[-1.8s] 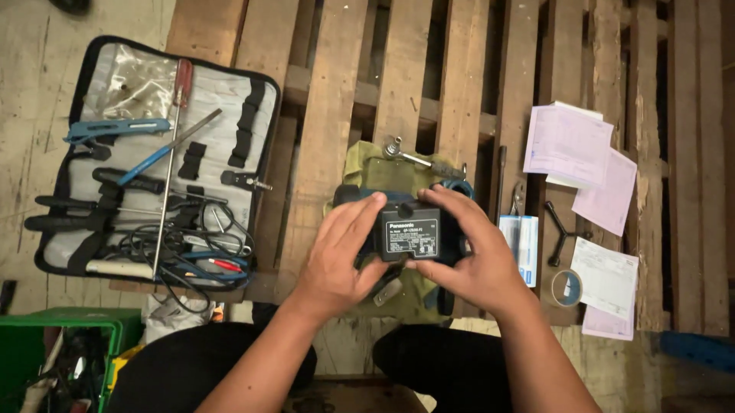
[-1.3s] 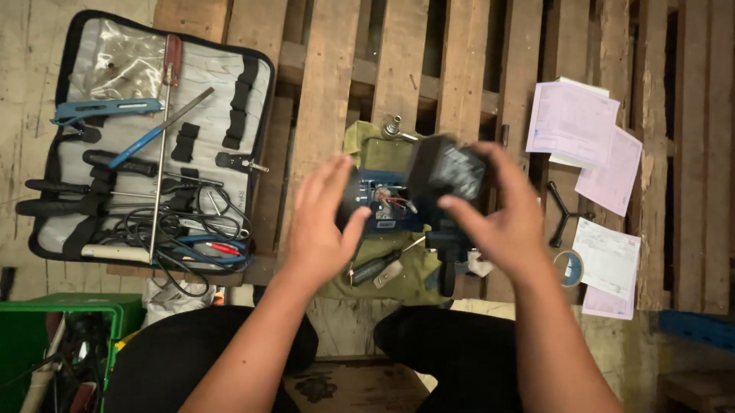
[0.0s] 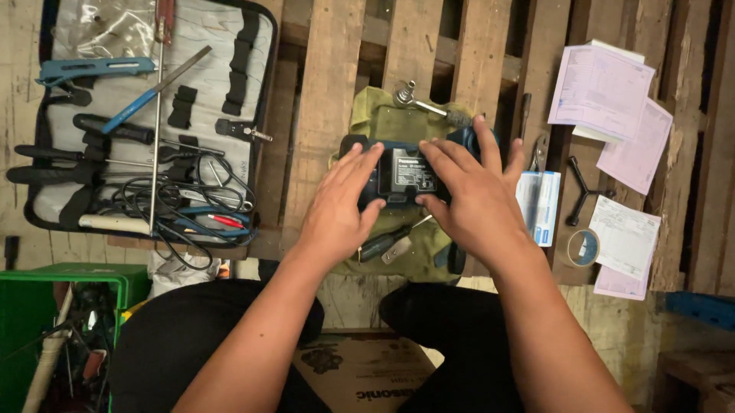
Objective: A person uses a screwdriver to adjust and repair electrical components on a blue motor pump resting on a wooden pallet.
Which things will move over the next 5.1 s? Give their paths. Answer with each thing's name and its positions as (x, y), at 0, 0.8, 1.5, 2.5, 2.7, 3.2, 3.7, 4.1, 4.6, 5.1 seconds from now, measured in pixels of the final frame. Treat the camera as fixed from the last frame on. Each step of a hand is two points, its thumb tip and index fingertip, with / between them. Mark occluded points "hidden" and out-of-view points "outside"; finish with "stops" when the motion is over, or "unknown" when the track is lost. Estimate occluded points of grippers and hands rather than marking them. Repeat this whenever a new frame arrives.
large black-handled screwdriver: (456, 257) (456, 257) (456, 257) (456, 257) (456, 257) (456, 257) (466, 244) (599, 254) (592, 277) (587, 265)
small metal screw: hidden hidden hidden hidden hidden hidden hidden (417, 213) (424, 231) (420, 228)
left hand: (380, 204)/(381, 145) (380, 205)/(378, 146) (382, 211)/(378, 146) (382, 204)/(383, 157) (426, 277)/(435, 260) (423, 279)/(430, 277) (411, 253)/(425, 245) (401, 226)/(415, 213) (417, 234)/(432, 224) (415, 234)/(427, 222)
right hand: (424, 201)/(424, 146) (399, 262)/(401, 255) (393, 255)/(402, 255) (397, 250)/(409, 257) (422, 262)/(424, 271) (468, 271)/(471, 275) (447, 258)/(472, 252) (592, 241)/(608, 237) (604, 258)/(635, 234) (602, 248)/(628, 222)

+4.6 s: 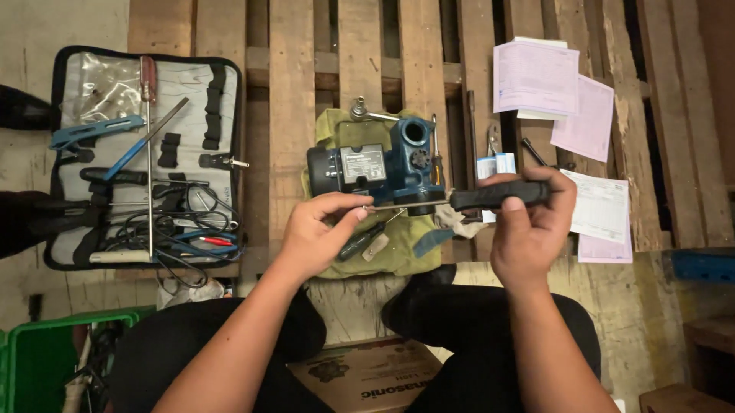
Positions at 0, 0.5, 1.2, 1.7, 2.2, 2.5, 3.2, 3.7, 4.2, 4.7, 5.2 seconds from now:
large black-handled screwdriver: (473, 198) (467, 189) (449, 148) (398, 159) (384, 166) (392, 150) (375, 170) (371, 164) (376, 160) stops
small metal screw: (369, 208) (363, 205) (364, 183) hidden hidden hidden hidden hidden hidden hidden hidden
left hand: (364, 212)/(373, 200) (360, 210)/(368, 198) (359, 189)/(367, 176) (354, 185)/(364, 169) (354, 188)/(358, 157) (346, 199)/(333, 130) (346, 195)/(337, 143) (345, 195)/(335, 143) (365, 185)/(356, 172) (370, 181)/(361, 162) (374, 186)/(361, 162)
right hand: (509, 196)/(533, 173) (502, 186)/(521, 163) (459, 151)/(482, 119) (388, 176)/(399, 138) (374, 182)/(379, 149) (381, 161)/(387, 131) (350, 178)/(368, 149) (363, 175)/(353, 135) (352, 161)/(361, 138) (363, 167)/(366, 139) (359, 165)/(362, 132)

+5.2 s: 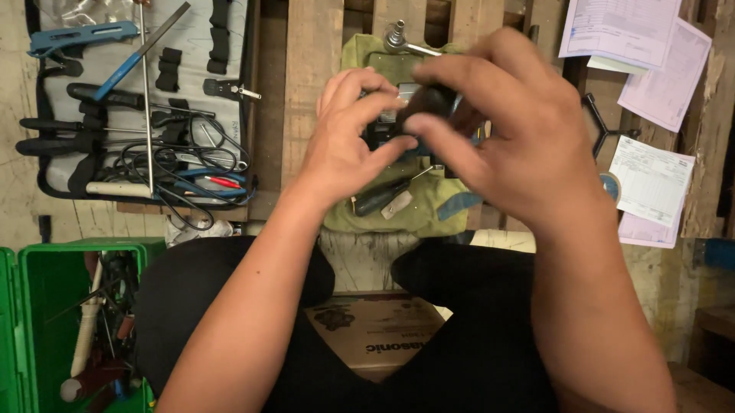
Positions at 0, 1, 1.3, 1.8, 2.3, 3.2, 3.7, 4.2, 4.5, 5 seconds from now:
large black-handled screwdriver: (427, 106) (423, 113) (428, 117) (427, 114) (412, 119) (406, 126) (419, 120) (426, 122) (428, 119) (417, 118)
left hand: (416, 141)/(403, 109) (377, 136)/(388, 74) (378, 136)/(388, 73) (391, 136)/(403, 116) (396, 127)/(404, 117) (394, 133)/(392, 141) (371, 152)/(380, 69) (370, 148)/(381, 72) (368, 147)/(387, 75) (367, 147)/(388, 79)
right hand: (411, 115)/(422, 69) (393, 119)/(412, 91) (396, 127)/(432, 88) (405, 120)/(419, 66) (425, 115)/(394, 94) (434, 129)/(384, 109) (414, 129)/(406, 85) (407, 131)/(438, 109) (420, 132)/(434, 91) (419, 127)/(418, 94)

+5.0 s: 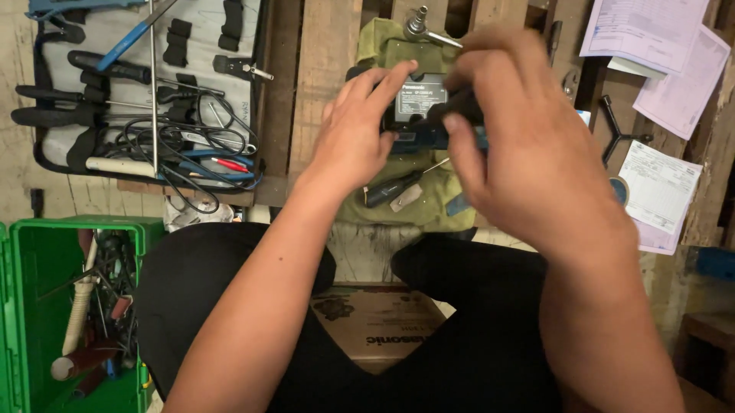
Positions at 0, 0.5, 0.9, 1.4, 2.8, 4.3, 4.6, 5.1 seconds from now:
large black-handled screwdriver: (455, 109) (456, 115) (453, 117) (477, 118) (477, 121) (461, 119) stops
left hand: (384, 138)/(413, 67) (382, 138)/(411, 67) (383, 138)/(410, 67) (390, 139)/(405, 59) (396, 218)/(399, 216) (402, 138)/(401, 61) (392, 137)/(390, 78) (394, 136)/(392, 81)
right hand: (455, 119)/(459, 83) (423, 116)/(465, 102) (428, 127)/(461, 96) (448, 100)/(525, 122) (456, 102)/(517, 123) (448, 135)/(480, 105) (444, 129)/(482, 106) (439, 122)/(490, 108)

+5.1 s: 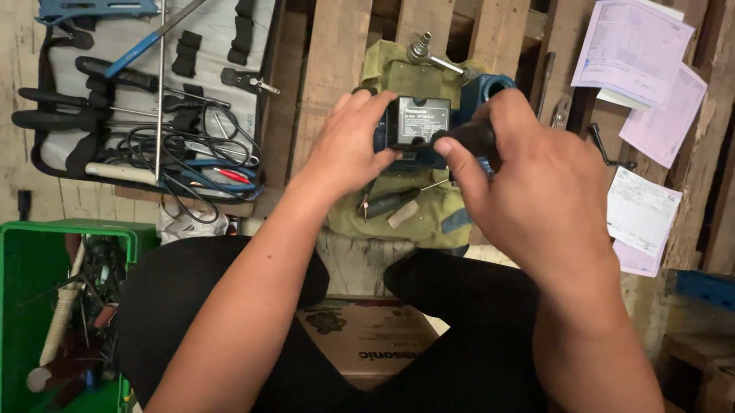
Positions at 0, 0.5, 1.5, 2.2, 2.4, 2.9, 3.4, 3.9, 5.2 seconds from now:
large black-handled screwdriver: (469, 139) (504, 144) (570, 96) (555, 106) (553, 104) (558, 101) (565, 94) (596, 87) (486, 49)
small metal screw: hidden hidden (411, 106) (402, 118) (401, 119) (401, 107) (414, 100) (424, 102) hidden
left hand: (397, 153)/(397, 101) (365, 100)/(382, 59) (407, 118)/(398, 112) (414, 128)/(400, 120) (416, 128)/(401, 122) (417, 114)/(406, 108) (405, 110)/(409, 108) (419, 108)/(417, 87) (404, 115)/(421, 71)
right hand: (444, 144)/(493, 134) (474, 140)/(498, 130) (640, 102)/(626, 70) (607, 109)/(607, 78) (608, 109)/(606, 76) (595, 112)/(605, 76) (621, 103)/(629, 70) (692, 77)/(669, 56) (469, 61)/(492, 2)

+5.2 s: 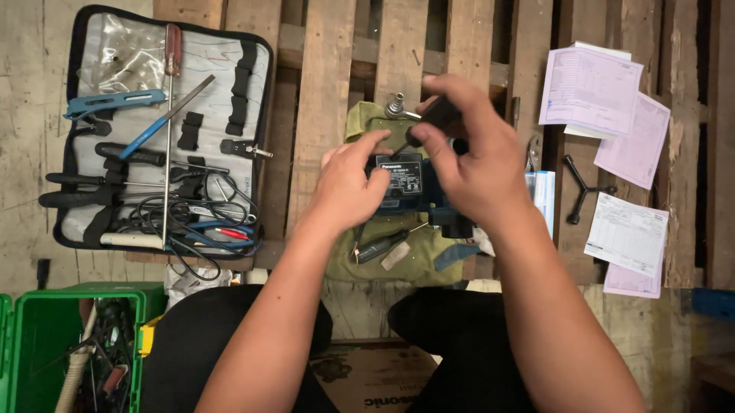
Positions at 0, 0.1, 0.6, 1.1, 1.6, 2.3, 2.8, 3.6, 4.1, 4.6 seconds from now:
large black-handled screwdriver: (432, 119) (429, 123) (417, 139) (421, 144) (416, 132) (431, 143) (430, 148) (419, 143) (418, 149) (415, 150)
left hand: (379, 171)/(391, 131) (382, 173)/(391, 131) (384, 174)/(392, 134) (397, 173)/(400, 145) (396, 161)/(387, 172) (399, 164)/(397, 165) (400, 170)/(398, 169) (396, 166)/(388, 174) (398, 166)/(392, 173) (399, 164)/(395, 169)
right hand: (420, 129)/(430, 85) (413, 138)/(419, 95) (404, 150)/(408, 119) (417, 155)/(421, 107) (431, 146)/(410, 88) (403, 147)/(427, 118) (405, 152)/(418, 127) (419, 156)/(398, 113) (422, 156)/(400, 124) (412, 156)/(395, 123)

